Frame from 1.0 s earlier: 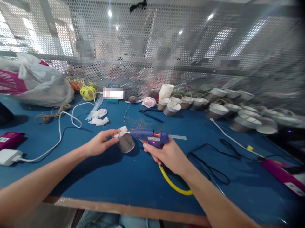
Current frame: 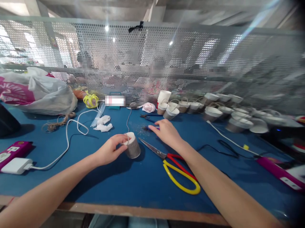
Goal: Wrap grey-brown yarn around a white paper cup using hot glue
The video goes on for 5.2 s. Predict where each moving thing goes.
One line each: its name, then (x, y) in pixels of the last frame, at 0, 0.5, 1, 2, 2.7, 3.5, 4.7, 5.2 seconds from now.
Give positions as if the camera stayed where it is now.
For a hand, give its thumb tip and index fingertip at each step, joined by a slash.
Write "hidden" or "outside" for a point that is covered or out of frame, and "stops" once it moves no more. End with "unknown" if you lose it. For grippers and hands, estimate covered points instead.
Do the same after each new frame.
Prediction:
yarn-wrapped white paper cup: (132, 146) (132, 147) (135, 151) (135, 155) (134, 155) (131, 153) (130, 155) (131, 151)
blue hot glue gun: (155, 127) (160, 131) stops
grey-brown yarn strand: (128, 120) (128, 120) (132, 123) (134, 123) (136, 123) (134, 124) (133, 125) (132, 122)
left hand: (126, 146)/(127, 148) (128, 147)/(129, 147) (129, 147)/(131, 149) (126, 148)/(126, 150) (125, 146)/(126, 149) (130, 152)/(131, 146) (132, 149)/(129, 151) (131, 146)/(127, 148)
right hand: (149, 126)/(151, 128) (129, 133)/(130, 136) (143, 135)/(144, 137) (142, 140)/(146, 142) (142, 142)/(147, 144) (138, 144)/(141, 145) (135, 145)/(138, 146) (158, 133)/(161, 134)

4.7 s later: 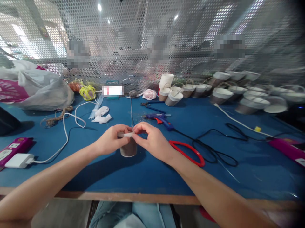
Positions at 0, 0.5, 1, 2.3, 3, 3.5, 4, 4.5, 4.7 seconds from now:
yarn-wrapped white paper cup: (128, 145) (129, 140) (127, 136) stops
blue hot glue gun: (159, 118) (159, 118) (159, 110) (150, 132) (153, 130) (151, 132) (154, 129) (154, 128) (154, 126)
left hand: (130, 139)/(127, 141) (129, 135)/(126, 139) (125, 132)/(122, 136) (125, 131)/(125, 132) (124, 132)/(125, 132) (124, 132)/(125, 132) (124, 133)/(124, 134) (123, 133)/(122, 136) (123, 134)/(121, 137)
right hand: (133, 134)/(136, 136) (160, 121)/(163, 121) (158, 120)/(157, 118) (147, 140)/(151, 146) (147, 138)/(155, 147) (146, 139)/(154, 149) (148, 136)/(154, 144) (149, 135)/(154, 144) (149, 133)/(154, 142)

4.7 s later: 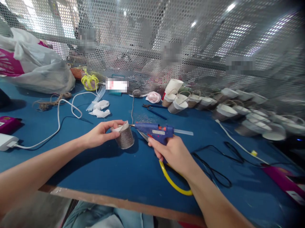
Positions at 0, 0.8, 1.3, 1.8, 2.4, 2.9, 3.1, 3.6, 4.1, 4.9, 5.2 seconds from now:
blue hot glue gun: (156, 131) (153, 135) (152, 137) (155, 132) (151, 137) (155, 131) (155, 134) (151, 137) (155, 131) (158, 121) (155, 124)
left hand: (121, 133)/(118, 136) (121, 132)/(117, 135) (121, 133)/(119, 135) (121, 133)/(116, 136) (121, 133)/(120, 134) (121, 133)/(116, 136) (120, 133)/(118, 136) (121, 133)/(118, 135) (121, 133)/(116, 136) (120, 136)/(117, 137) (121, 139)/(118, 140)
right hand: (149, 138)/(152, 148) (146, 142)/(153, 155) (145, 144)/(149, 153) (148, 139)/(153, 149) (144, 145)/(152, 157) (149, 138)/(157, 153) (148, 141)/(157, 156) (144, 145)/(151, 156) (148, 138)/(154, 150) (158, 123)/(161, 130) (156, 121)/(157, 123)

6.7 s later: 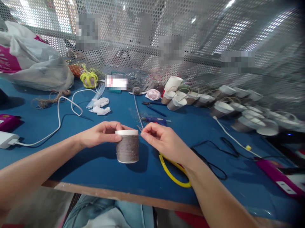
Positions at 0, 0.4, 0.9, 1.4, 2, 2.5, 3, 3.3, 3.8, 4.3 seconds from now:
yarn-wrapped white paper cup: (127, 146) (128, 149) (126, 153) (128, 146) (125, 146) (124, 147) (123, 147) (123, 146) (126, 146) (125, 135)
grey-brown yarn strand: (138, 111) (137, 111) (137, 112) (137, 112) (136, 112) (136, 112) (136, 112) (136, 112) (135, 118) (131, 107)
left hand: (122, 137)/(121, 140) (121, 139)/(120, 140) (119, 142)/(121, 142) (122, 140)/(122, 139) (129, 143)/(129, 140) (128, 143)/(126, 141) (128, 141)/(128, 141) (127, 141)/(126, 142) (128, 139)/(125, 139) (125, 132)/(121, 132)
right hand: (142, 133)/(144, 138) (139, 136)/(135, 133) (138, 141)/(136, 141) (139, 140)/(138, 142) (132, 138)/(130, 140) (133, 139)/(131, 141) (131, 139)/(128, 140) (132, 139)/(126, 136) (138, 117)/(132, 116) (162, 110)/(162, 111)

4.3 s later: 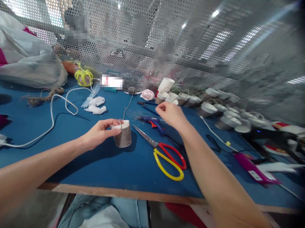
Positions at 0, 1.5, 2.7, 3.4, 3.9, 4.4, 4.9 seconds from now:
blue hot glue gun: (153, 122) (149, 132) (147, 133) (151, 129) (151, 129) (147, 132) (151, 128)
right hand: (157, 109)/(156, 110) (142, 140)/(143, 144) (141, 140)/(144, 148) (144, 135)/(147, 144) (144, 135)/(146, 143) (141, 139)/(143, 147) (144, 135)/(147, 143)

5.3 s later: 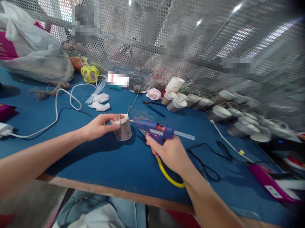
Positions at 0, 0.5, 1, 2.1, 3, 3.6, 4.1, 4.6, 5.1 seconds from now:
blue hot glue gun: (155, 129) (150, 133) (155, 128) (153, 132) (153, 131) (157, 125) (161, 116) (165, 114) hidden
left hand: (122, 125)/(116, 128) (122, 125)/(118, 128) (121, 125)/(116, 128) (121, 125)/(116, 127) (121, 126)/(118, 128) (122, 125)/(117, 128) (121, 133)/(119, 133) (123, 137)/(121, 138) (122, 137)/(121, 138)
right hand: (147, 135)/(149, 144) (143, 140)/(145, 148) (148, 134)/(150, 143) (146, 137)/(148, 147) (145, 138)/(148, 147) (149, 132)/(150, 141) (156, 118)/(159, 126) (134, 116)/(134, 116) (143, 110)/(141, 113)

